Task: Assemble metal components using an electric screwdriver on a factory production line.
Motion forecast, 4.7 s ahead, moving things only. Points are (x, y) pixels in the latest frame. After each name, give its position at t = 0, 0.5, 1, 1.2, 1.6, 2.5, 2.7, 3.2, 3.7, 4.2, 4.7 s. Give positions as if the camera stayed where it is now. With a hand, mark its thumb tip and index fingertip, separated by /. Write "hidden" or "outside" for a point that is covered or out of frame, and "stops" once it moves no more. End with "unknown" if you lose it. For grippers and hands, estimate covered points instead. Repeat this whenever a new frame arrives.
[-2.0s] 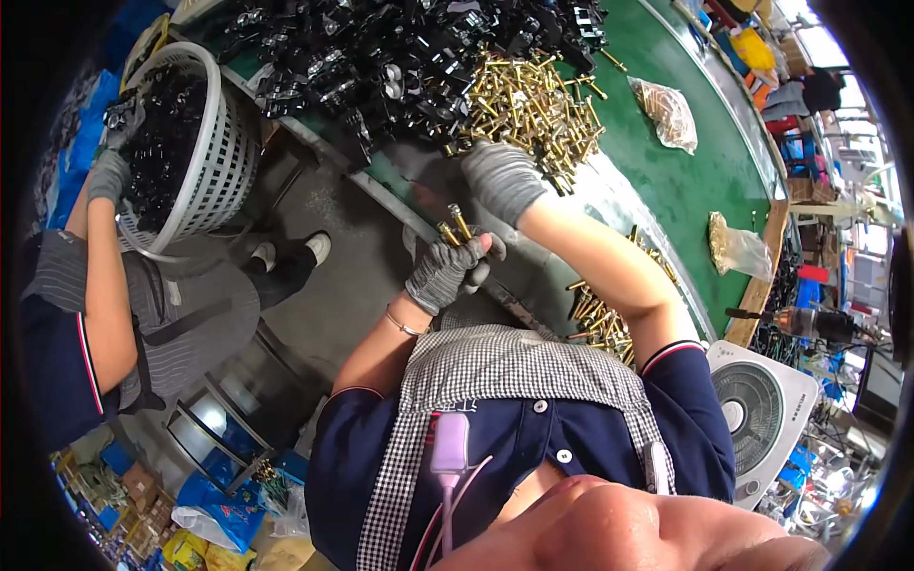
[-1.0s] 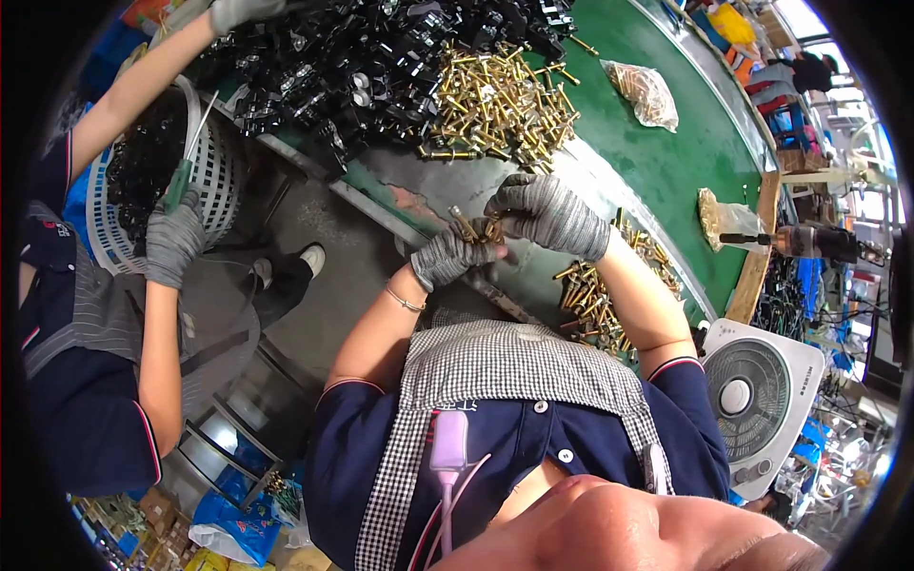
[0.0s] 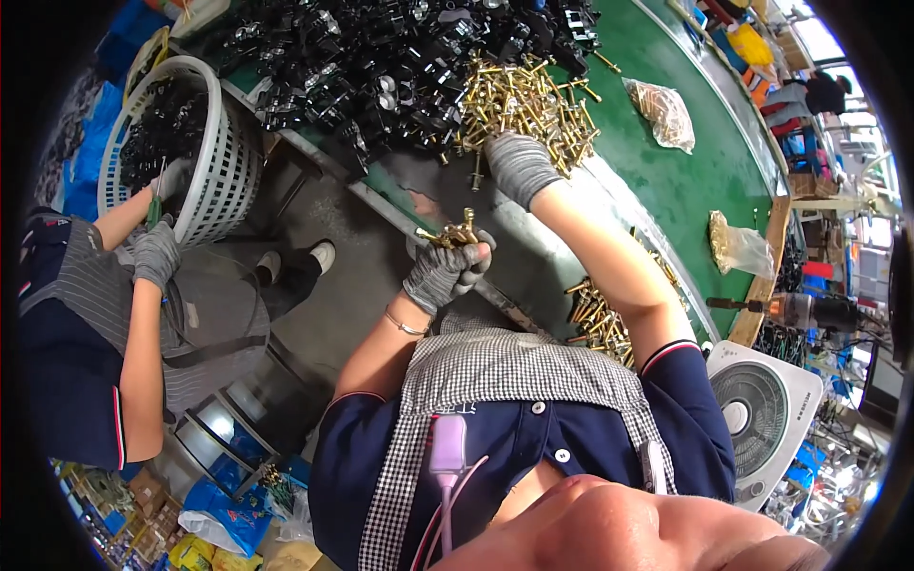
black electric screwdriver: (804, 310) (804, 310) (804, 310) (804, 310) (804, 310) (840, 309) (823, 297) (828, 311) (826, 328) (830, 338) (838, 342)
bunch of brass bolts: (453, 234) (460, 232) (453, 233) (461, 232) (522, 232) (608, 243) (612, 247) (608, 256) (632, 264) (635, 258) (638, 261)
left hand: (480, 245)/(487, 244) (496, 243)/(489, 245) (485, 240)/(483, 247) (492, 237)/(495, 244) (550, 250)/(549, 244) (630, 260)/(622, 260) (633, 266)/(625, 262) (626, 271)/(621, 264) (646, 279)/(642, 276) (650, 279)/(647, 269) (652, 285)/(649, 277)
right hand: (502, 163)/(500, 155) (495, 173)/(493, 171) (523, 191)/(531, 175) (530, 220)/(536, 209) (581, 253)/(575, 234) (799, 250)/(813, 223) (772, 260)/(767, 213) (778, 266)/(770, 235) (777, 276)/(773, 254) (786, 280)/(783, 260) (797, 289)/(794, 257)

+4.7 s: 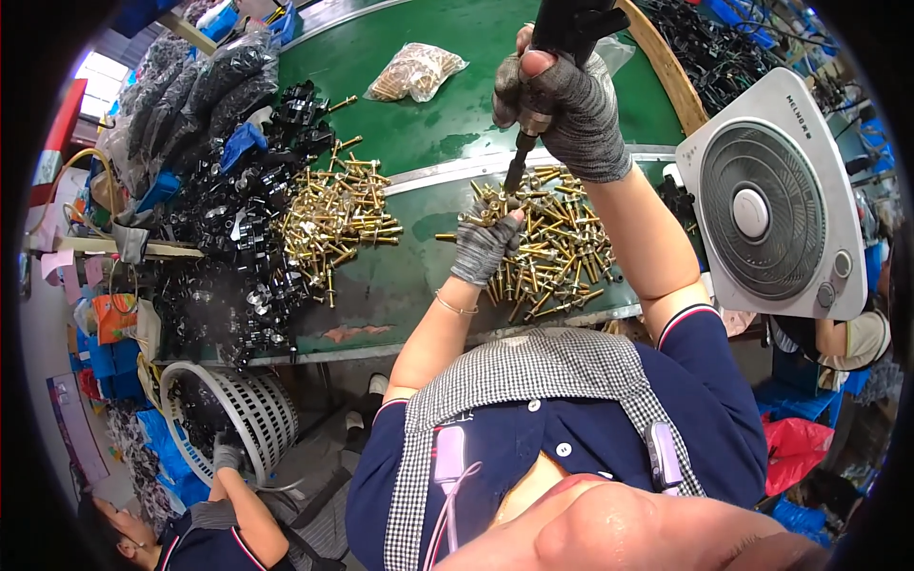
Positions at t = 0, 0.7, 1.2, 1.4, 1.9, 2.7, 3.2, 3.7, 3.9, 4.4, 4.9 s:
black electric screwdriver: (560, 43) (568, 47) (560, 49) (581, 36) (585, 33) (589, 31) (591, 26) (612, 29) (628, 32) (606, 29) (608, 25)
right hand: (542, 65)/(519, 43) (529, 73)/(512, 49) (510, 78)/(506, 57) (525, 57)/(516, 39) (513, 80)/(504, 52) (512, 67)/(507, 51) (512, 63)/(505, 52) (517, 60)/(513, 58) (530, 53)/(517, 51) (508, 64)/(500, 67) (517, 54)/(512, 52)

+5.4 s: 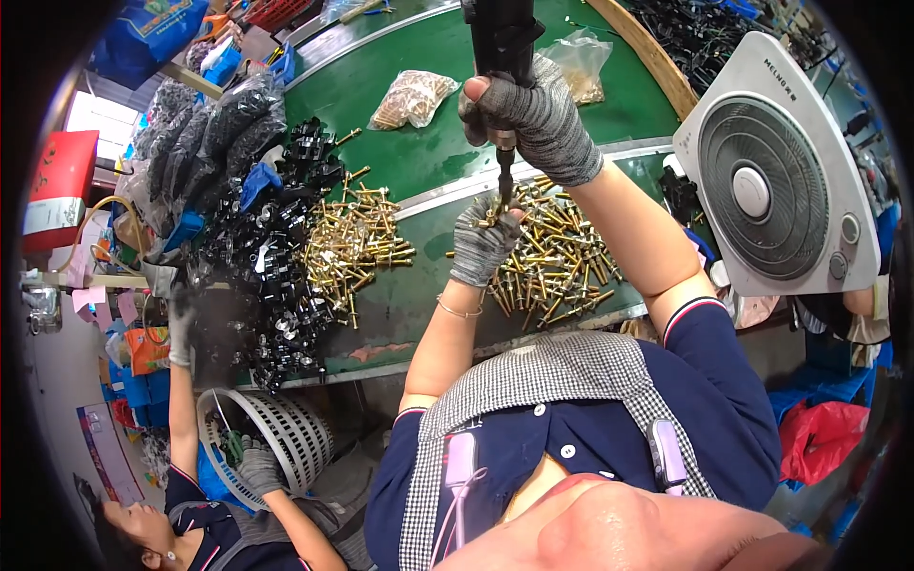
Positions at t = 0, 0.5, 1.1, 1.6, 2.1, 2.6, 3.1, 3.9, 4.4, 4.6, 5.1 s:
bunch of brass bolts: (494, 214) (495, 212) (489, 214) (492, 206) (506, 218) (507, 231) (500, 226) (508, 213) (508, 219) (507, 216) (510, 209)
left hand: (518, 209)/(515, 205) (513, 204)/(514, 202) (513, 206)/(519, 208) (520, 200)/(520, 196) (511, 221)/(523, 221) (524, 226)/(525, 224) (520, 213)/(517, 216) (514, 216)/(517, 215) (517, 221)/(521, 218) (515, 219)/(519, 221) (523, 204)/(524, 207)

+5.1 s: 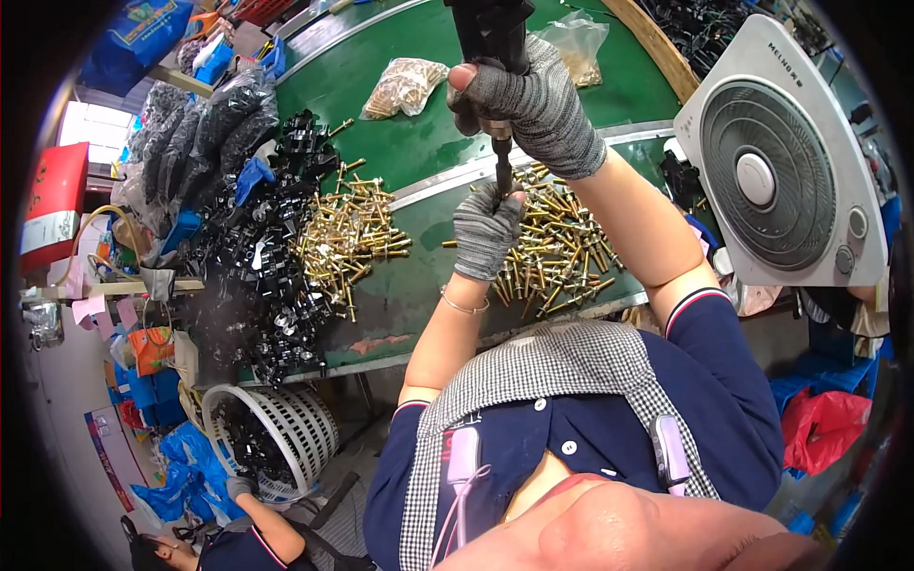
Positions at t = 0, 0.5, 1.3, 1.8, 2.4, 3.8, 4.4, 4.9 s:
black electric screwdriver: (493, 37) (473, 37) stops
bunch of brass bolts: hidden hidden hidden hidden (431, 249) (418, 270) (414, 322) (401, 318)
left hand: (520, 192)/(521, 194) (507, 286)/(473, 221) (454, 296)/(443, 284) (427, 292)/(421, 293) (437, 266)/(433, 259) (452, 303)/(433, 279) (435, 320)/(450, 336) (410, 304)/(422, 293)
right hand: (454, 75)/(461, 74) (515, 191)/(504, 161) (387, 255)/(393, 252) (425, 258)/(428, 253) (442, 240)/(441, 233) (451, 289)/(445, 280) (444, 279)/(432, 279) (418, 260)/(412, 254)

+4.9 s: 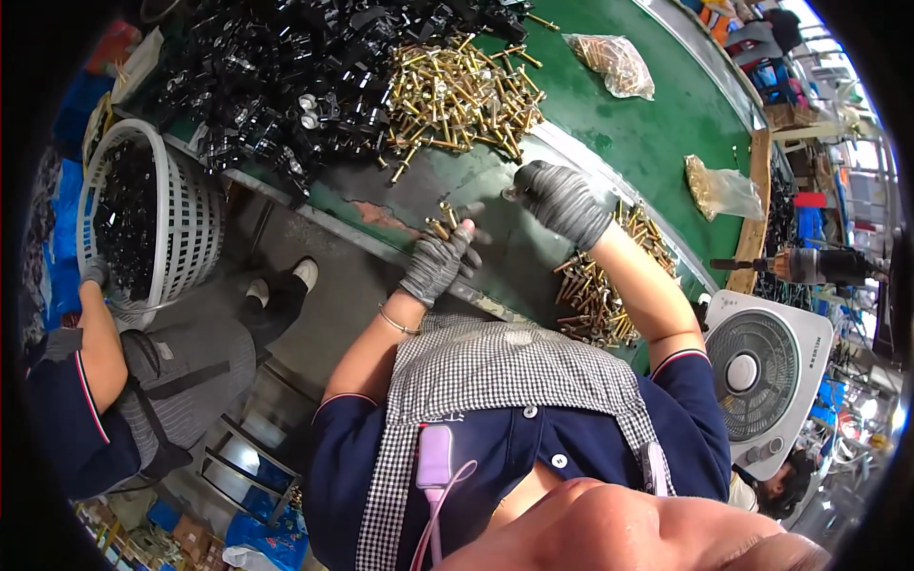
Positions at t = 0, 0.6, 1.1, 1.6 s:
left hand: (477, 224)/(484, 221) (483, 238)/(488, 244) (476, 236)/(481, 240) (483, 240)/(477, 251)
right hand: (521, 196)/(522, 185) (525, 158)/(535, 156) (506, 150)/(515, 139) (497, 176)/(496, 157)

